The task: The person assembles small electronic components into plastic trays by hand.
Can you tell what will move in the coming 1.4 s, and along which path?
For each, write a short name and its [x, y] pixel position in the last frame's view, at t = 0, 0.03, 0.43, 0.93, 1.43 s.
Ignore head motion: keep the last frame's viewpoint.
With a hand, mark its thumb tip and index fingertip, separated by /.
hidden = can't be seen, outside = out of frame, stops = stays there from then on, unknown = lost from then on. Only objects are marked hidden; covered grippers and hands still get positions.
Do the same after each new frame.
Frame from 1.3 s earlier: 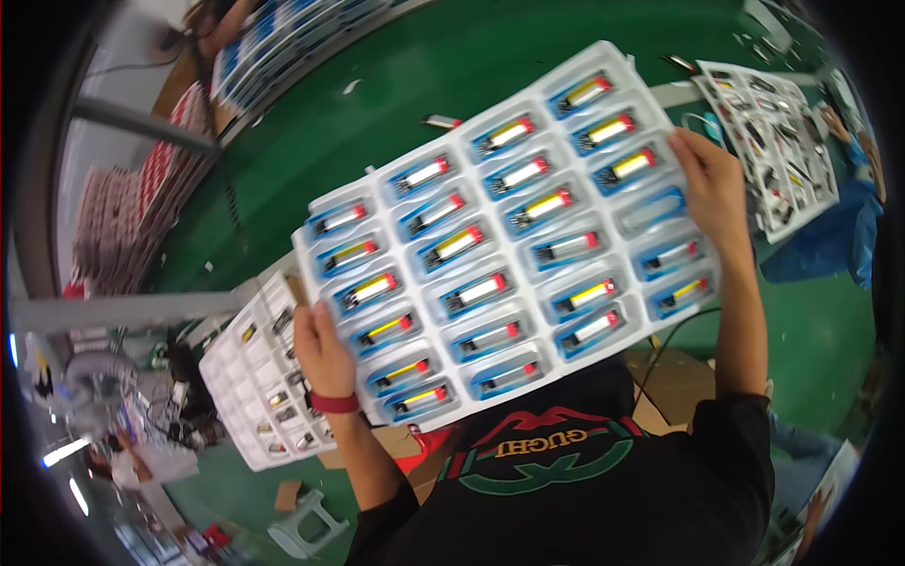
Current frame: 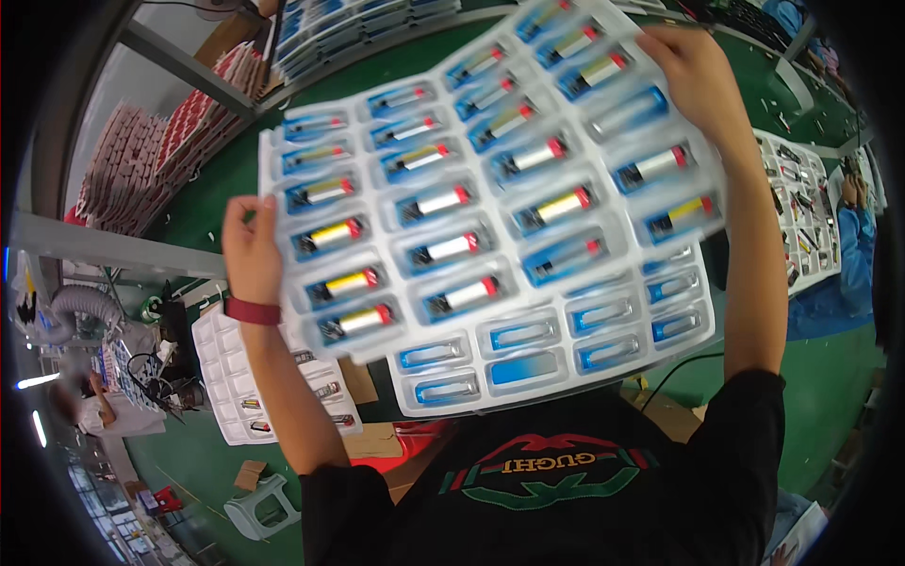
white tray filled with lighters in blue blisters: [478, 181] [468, 175] [344, 114] [295, 139] [285, 152]
left hand: [264, 200]/[265, 210] [254, 192]/[255, 203] [184, 133]/[183, 142] [178, 150]/[173, 154] [195, 171]/[188, 178]
right hand: [648, 46]/[647, 40] [630, 33]/[631, 29] outside [385, 24]/[393, 22] [358, 69]/[363, 69]

